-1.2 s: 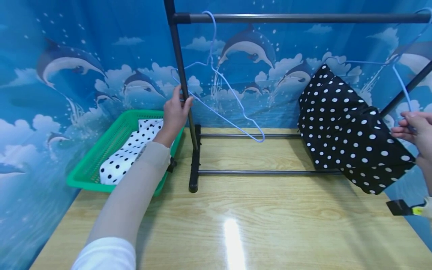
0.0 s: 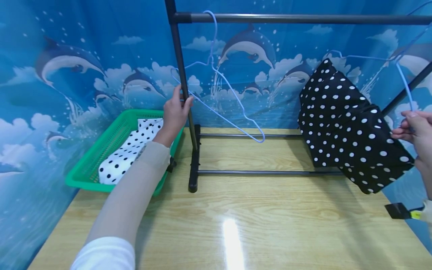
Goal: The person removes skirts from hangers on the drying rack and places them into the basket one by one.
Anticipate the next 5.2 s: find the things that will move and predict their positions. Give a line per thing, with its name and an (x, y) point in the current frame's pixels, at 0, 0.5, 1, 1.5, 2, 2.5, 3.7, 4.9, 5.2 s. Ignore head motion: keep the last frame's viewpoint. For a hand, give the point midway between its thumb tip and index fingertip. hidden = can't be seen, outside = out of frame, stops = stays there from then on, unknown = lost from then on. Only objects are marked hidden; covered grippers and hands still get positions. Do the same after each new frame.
black polka-dot skirt: (349, 129) (350, 126) (347, 126) (336, 128) (327, 128) (316, 129) (297, 137) (284, 135) (279, 134)
light blue wire hanger: (391, 70) (394, 67) (394, 65) (382, 65) (370, 66) (359, 67) (334, 81) (318, 85) (313, 84)
right hand: (411, 112) (413, 111) (415, 111) (404, 113) (394, 114) (382, 119) (352, 134) (333, 138) (328, 135)

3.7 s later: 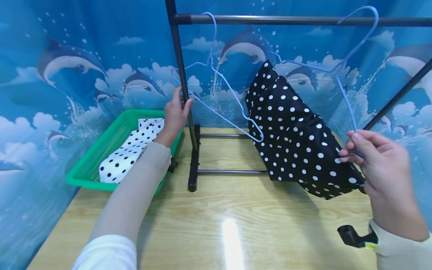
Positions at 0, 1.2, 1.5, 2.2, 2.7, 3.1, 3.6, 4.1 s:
black polka-dot skirt: (295, 137) (282, 135) (277, 134) (270, 135) (273, 134) stops
light blue wire hanger: (331, 82) (315, 86) (310, 85) (308, 87) (305, 89) (303, 89) (304, 88) (306, 87)
left hand: (189, 92) (189, 93) (189, 93) (188, 93) (188, 92) (186, 100) (194, 112) (206, 123)
right hand: (349, 134) (330, 138) (325, 135) (322, 136) (318, 135) (316, 136) (319, 136) (320, 137)

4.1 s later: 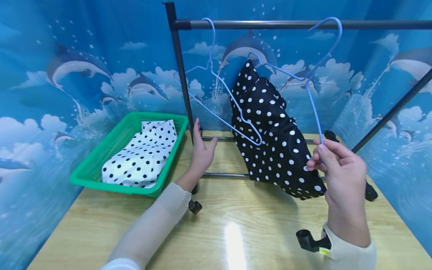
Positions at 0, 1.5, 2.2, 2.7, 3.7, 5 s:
black polka-dot skirt: (271, 138) (265, 139) (267, 142) (264, 143) (264, 147) (262, 148)
light blue wire hanger: (304, 90) (294, 91) (299, 90) (298, 93) (294, 95) (287, 97)
left hand: (206, 126) (227, 133) (227, 133) (224, 132) (227, 136) (223, 142)
right hand: (319, 140) (312, 143) (314, 142) (315, 141) (310, 141) (307, 142)

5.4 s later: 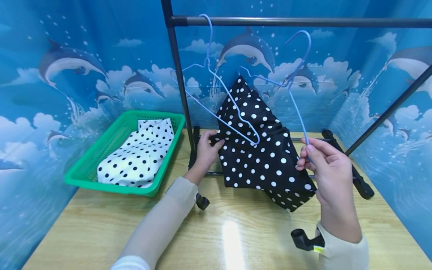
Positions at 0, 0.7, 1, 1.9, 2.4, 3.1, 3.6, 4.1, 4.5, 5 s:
light blue wire hanger: (286, 95) (285, 96) (281, 98) (283, 97) (281, 99) (285, 100) (292, 101) (295, 103) (299, 105) (298, 106)
left hand: (221, 137) (222, 139) (222, 142) (222, 140) (222, 138) (221, 138) (219, 139) (215, 140) (213, 139) (210, 138)
right hand: (304, 141) (304, 141) (303, 142) (302, 141) (298, 141) (299, 140) (306, 140) (311, 140) (315, 140) (315, 140)

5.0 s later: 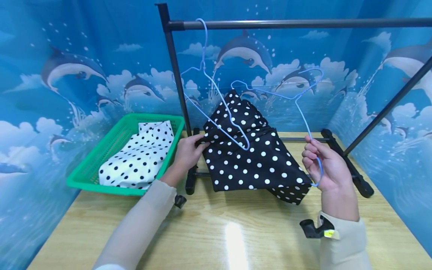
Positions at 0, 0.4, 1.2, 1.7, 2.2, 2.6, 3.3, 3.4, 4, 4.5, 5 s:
black polka-dot skirt: (250, 151) (252, 150) (248, 146) (247, 146) (247, 145) (245, 145) (242, 145) (242, 145) (242, 140) (240, 141) (237, 139)
left hand: (208, 139) (207, 139) (199, 137) (194, 137) (190, 137) (186, 138) (179, 137) (178, 137) (177, 137) (173, 137) (165, 133)
right hand: (311, 139) (313, 139) (318, 141) (319, 140) stops

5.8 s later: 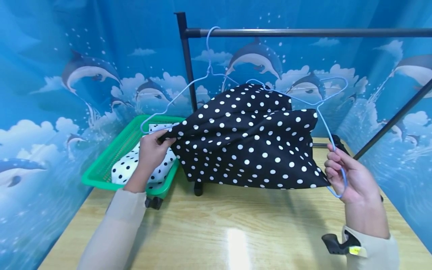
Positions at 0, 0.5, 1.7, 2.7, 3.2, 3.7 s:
black polka-dot skirt: (246, 140) (245, 138) (239, 135) (238, 138) (175, 174) (174, 157)
light blue wire hanger: (315, 109) (314, 108) (313, 108) (318, 109) (340, 122) (336, 118)
left hand: (172, 134) (171, 136) (158, 131) (143, 119) (136, 98) (119, 71)
right hand: (333, 148) (334, 147) (331, 148) (336, 150) (342, 147) (340, 147)

